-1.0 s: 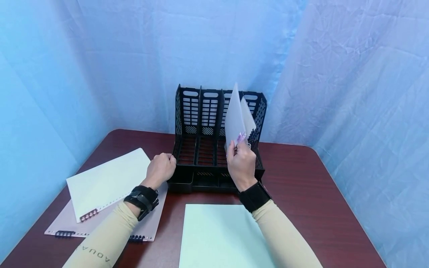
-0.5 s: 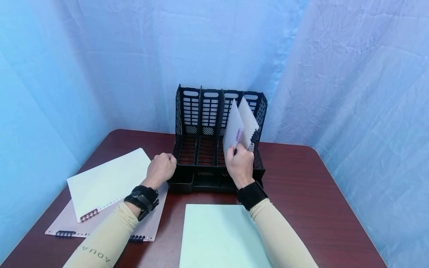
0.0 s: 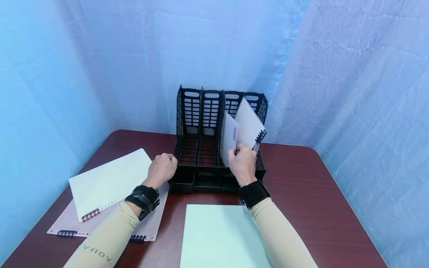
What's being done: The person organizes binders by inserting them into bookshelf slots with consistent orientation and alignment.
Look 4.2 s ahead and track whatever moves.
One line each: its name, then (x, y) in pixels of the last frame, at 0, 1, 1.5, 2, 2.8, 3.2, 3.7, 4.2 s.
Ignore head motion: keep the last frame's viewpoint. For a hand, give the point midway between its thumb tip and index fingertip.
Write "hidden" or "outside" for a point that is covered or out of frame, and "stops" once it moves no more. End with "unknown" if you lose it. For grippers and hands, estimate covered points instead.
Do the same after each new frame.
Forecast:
white notebook with purple rings: (229, 138) (235, 142) stops
left hand: (174, 162) (174, 162) (174, 162) (174, 162) (178, 154) (196, 178) (212, 235) (214, 259)
right hand: (235, 152) (240, 156) (239, 158) (238, 162) (230, 190) (230, 210) (235, 241) (237, 261)

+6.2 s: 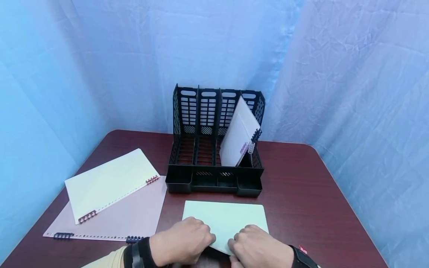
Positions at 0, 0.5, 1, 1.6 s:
mint green notebook: (225, 224) (229, 212) (230, 181) hidden
left hand: (204, 245) (213, 213) (189, 156) unknown
right hand: (236, 255) (239, 236) (253, 210) unknown

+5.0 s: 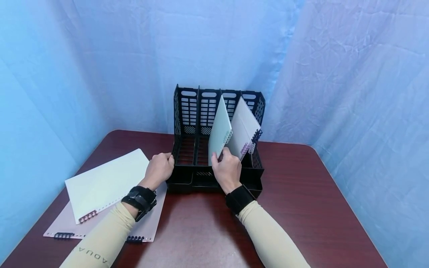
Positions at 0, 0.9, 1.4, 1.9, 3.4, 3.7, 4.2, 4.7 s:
left hand: (175, 158) (175, 154) (175, 153) (171, 152) (114, 204) stops
right hand: (219, 154) (217, 159) (214, 164) (196, 174) (141, 190) (139, 190) (138, 186) (139, 191)

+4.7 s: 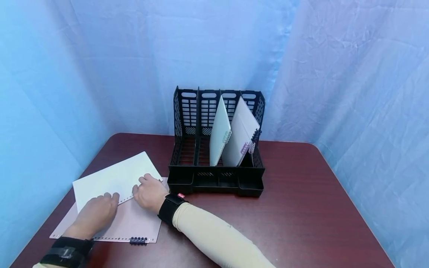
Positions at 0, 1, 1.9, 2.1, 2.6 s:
cream notebook with red rings: (117, 182) (116, 176) (111, 145) (125, 133) hidden
left hand: (116, 205) (113, 190) (134, 160) (143, 160) unknown
right hand: (141, 192) (139, 190) (156, 167) (164, 162) unknown

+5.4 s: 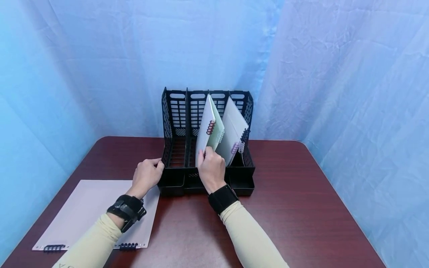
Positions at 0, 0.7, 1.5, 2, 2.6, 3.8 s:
pink notebook with dark rings: (99, 210) (99, 210) (99, 210) (99, 210) (99, 210) (108, 211)
left hand: (164, 159) (164, 159) (163, 160) (158, 162) (139, 188) (106, 240)
right hand: (204, 152) (205, 155) (204, 158) (189, 169) (163, 195) (125, 253)

